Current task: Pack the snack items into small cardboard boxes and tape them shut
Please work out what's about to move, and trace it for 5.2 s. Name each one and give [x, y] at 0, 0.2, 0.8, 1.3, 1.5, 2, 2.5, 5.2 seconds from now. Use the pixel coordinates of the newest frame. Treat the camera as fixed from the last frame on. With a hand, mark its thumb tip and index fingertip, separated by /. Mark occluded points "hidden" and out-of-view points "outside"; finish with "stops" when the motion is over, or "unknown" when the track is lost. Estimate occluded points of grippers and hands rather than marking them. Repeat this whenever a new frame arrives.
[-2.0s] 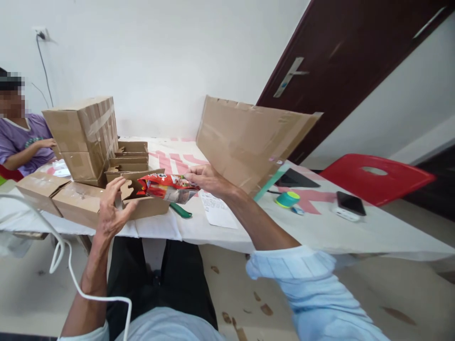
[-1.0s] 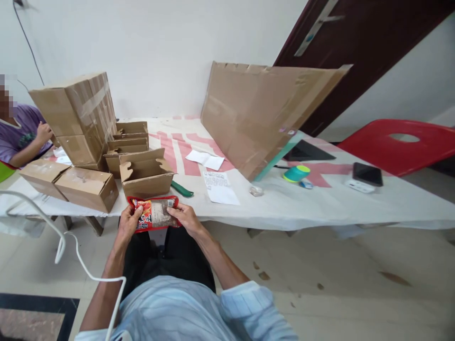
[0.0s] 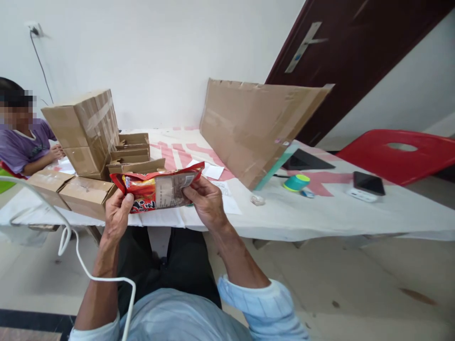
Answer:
red snack packet: [158, 190] [158, 199] [179, 240] [213, 179] [204, 169] [145, 168] [149, 174] hidden
small cardboard box: [142, 170] [142, 170] [142, 170] [149, 180] [166, 189] [151, 171] [143, 186] [133, 146]
green utility knife: [185, 198] [185, 198] [185, 198] [185, 198] [185, 198] hidden hidden [184, 187]
left hand: [131, 193]/[136, 185] [142, 205]/[145, 200] [148, 233]/[174, 229] [142, 189]/[146, 182] [143, 202]/[144, 206] [133, 196]/[134, 185] [154, 215]/[149, 218] [151, 151]/[144, 147]
right hand: [179, 188]/[178, 179] [177, 201]/[175, 193] [185, 227]/[177, 233] [223, 188]/[224, 185] [211, 175]/[213, 171] [149, 175]/[150, 171] [148, 178]/[145, 176] [184, 201]/[180, 197]

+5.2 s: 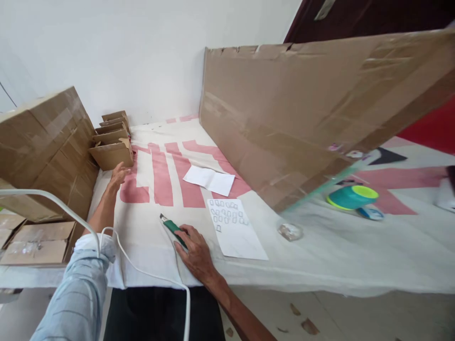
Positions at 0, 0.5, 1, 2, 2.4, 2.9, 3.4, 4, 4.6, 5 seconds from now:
small cardboard box: [41, 243] [41, 243] [61, 258] [118, 277] [125, 277] [110, 299] [101, 313] [111, 302] [127, 275] [129, 274]
green utility knife: [174, 231] [174, 238] [173, 236] [173, 242] hidden hidden hidden hidden [192, 240] [192, 240]
left hand: [131, 171]/[124, 163] [135, 234]/[131, 209] [66, 273]/[76, 226] [92, 307]/[96, 243] [112, 308]/[93, 250] [129, 312]/[102, 259] [138, 315]/[107, 260] [138, 314]/[105, 259] [120, 298]/[93, 254] [121, 300]/[95, 252]
right hand: [178, 240]/[173, 233] [178, 244]/[175, 236] [179, 241]/[175, 234] [173, 245]/[172, 238] [163, 249]/[166, 231] [108, 292]/[104, 282] [108, 283]/[109, 286] [93, 301]/[97, 306] [224, 224]/[235, 235] [227, 224]/[226, 228]

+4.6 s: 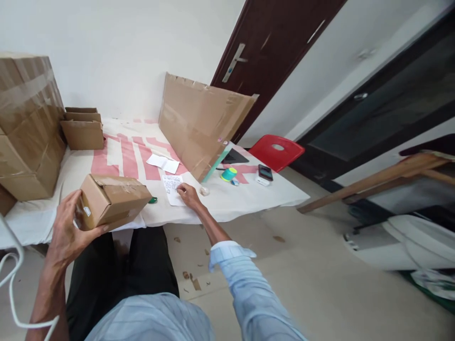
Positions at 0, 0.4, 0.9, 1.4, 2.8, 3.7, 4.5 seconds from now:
small cardboard box: [114, 202] [115, 201] [115, 203] [116, 204] [104, 216] stops
green utility knife: [152, 200] [152, 200] [152, 200] [152, 200] [152, 200] [152, 200] [145, 178]
left hand: [105, 223]/[84, 191] [107, 222]/[85, 189] [109, 224]/[86, 191] [113, 230]/[87, 195] [119, 229]/[92, 197] [88, 238]/[67, 209] [86, 239]/[75, 215]
right hand: [174, 185]/[180, 192] [175, 191]/[175, 194] [175, 190]/[173, 193] [150, 180]/[146, 182] [101, 215]/[101, 217] [129, 197]/[126, 195] [145, 184]/[145, 187]

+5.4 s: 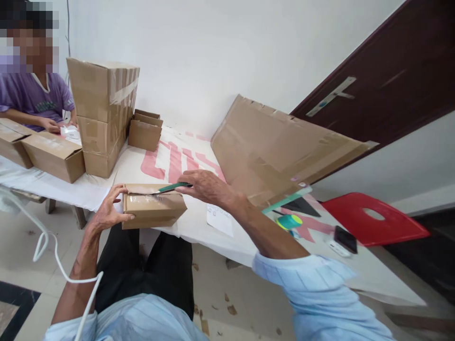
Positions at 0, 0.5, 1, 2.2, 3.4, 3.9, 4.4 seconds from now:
green utility knife: [173, 188] [187, 205] hidden hidden [186, 210] stops
green lidded jar: hidden hidden [151, 199] [140, 201] [155, 146] [153, 152] [158, 134]
left hand: [132, 216]/[129, 192] [126, 213]/[127, 178] stops
right hand: [178, 187]/[181, 188] [190, 203]/[187, 203] [175, 210]/[172, 212] [147, 206]/[141, 200] [169, 141]/[159, 143] [160, 145]/[151, 150] [168, 133]/[163, 122]

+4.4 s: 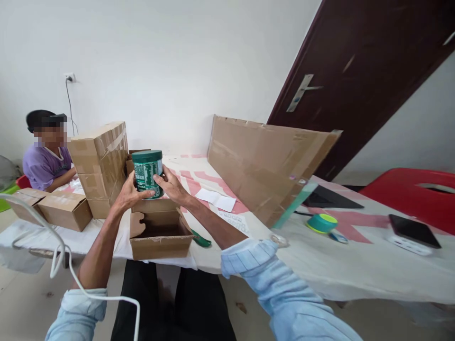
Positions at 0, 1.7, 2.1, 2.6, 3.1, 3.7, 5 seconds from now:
small cardboard box: [160, 233] [168, 201] [145, 180] [143, 179] [143, 185] stops
small cardboard box: [65, 210] [65, 210] [65, 210] [65, 210] [65, 210] [68, 209] [105, 233]
green utility knife: [201, 240] [201, 240] [201, 240] [201, 240] [197, 238] [195, 236] [196, 232]
green lidded jar: [148, 174] [160, 158] [160, 158] hidden hidden hidden hidden
left hand: [155, 195]/[146, 172] [141, 192]/[139, 192] [147, 209]/[146, 211] [153, 198]/[152, 194] [151, 217]/[152, 210] [91, 215]/[80, 206] [88, 229]/[77, 221]
right hand: [152, 174]/[149, 165] [183, 186]/[193, 198] [163, 168]/[163, 172] [191, 221]/[190, 219] [198, 244]/[198, 238] [197, 242]/[197, 238] [199, 239]/[199, 235]

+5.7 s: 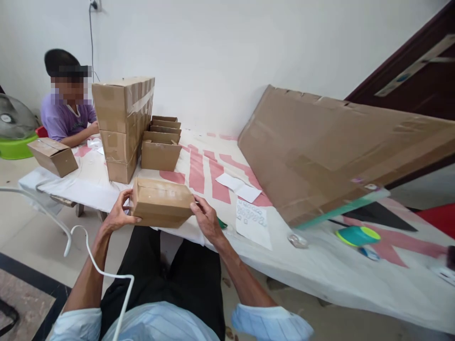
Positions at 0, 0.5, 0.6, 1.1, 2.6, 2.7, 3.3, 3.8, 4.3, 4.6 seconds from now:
small cardboard box: [162, 203] [172, 203] [173, 203] [167, 211] [169, 213] [169, 213] [162, 207] stops
green utility knife: [222, 224] [214, 216] [213, 215] [208, 210] [165, 197] [164, 196] [216, 188] [212, 196] [207, 207] hidden
left hand: [140, 219]/[134, 190] [158, 223]/[150, 187] [158, 223]/[149, 187] [147, 225]/[137, 197] [153, 230]/[145, 202] [152, 229]/[145, 201] [143, 223]/[141, 186] [143, 218]/[139, 180] stops
right hand: [190, 202]/[188, 195] [206, 204]/[201, 200] [205, 205]/[201, 201] [206, 212]/[208, 210] [169, 197]/[173, 197] [168, 197]/[173, 197] [219, 192]/[215, 191] [185, 201]/[181, 201] [174, 215]/[171, 219] [182, 201]/[185, 203]

